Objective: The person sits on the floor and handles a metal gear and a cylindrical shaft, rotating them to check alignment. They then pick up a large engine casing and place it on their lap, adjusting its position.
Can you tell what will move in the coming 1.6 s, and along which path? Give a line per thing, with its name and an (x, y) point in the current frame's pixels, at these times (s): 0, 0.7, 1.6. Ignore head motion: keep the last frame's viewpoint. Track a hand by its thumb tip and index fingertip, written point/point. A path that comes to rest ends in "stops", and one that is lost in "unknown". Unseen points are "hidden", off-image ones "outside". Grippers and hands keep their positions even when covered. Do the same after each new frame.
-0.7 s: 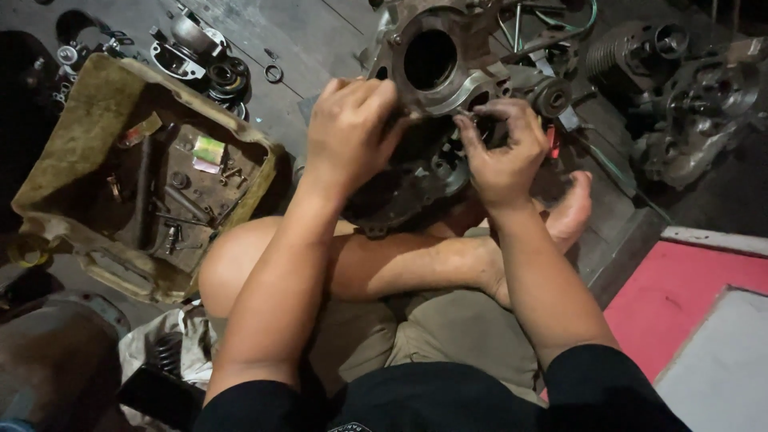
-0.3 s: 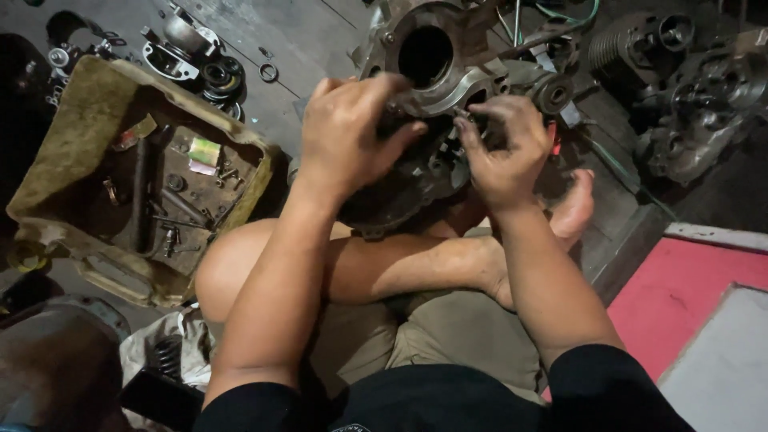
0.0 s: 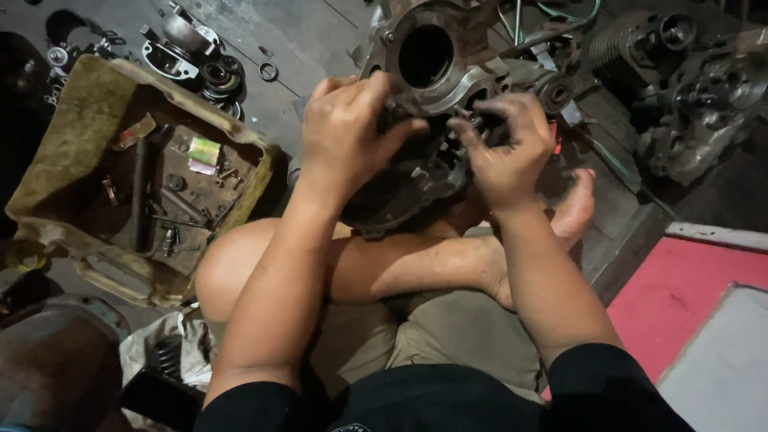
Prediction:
left hand: (418, 122)/(390, 92) (399, 124)/(405, 98) (406, 115)/(394, 110)
right hand: (448, 121)/(477, 110) (462, 126)/(460, 103) (461, 114)/(462, 99)

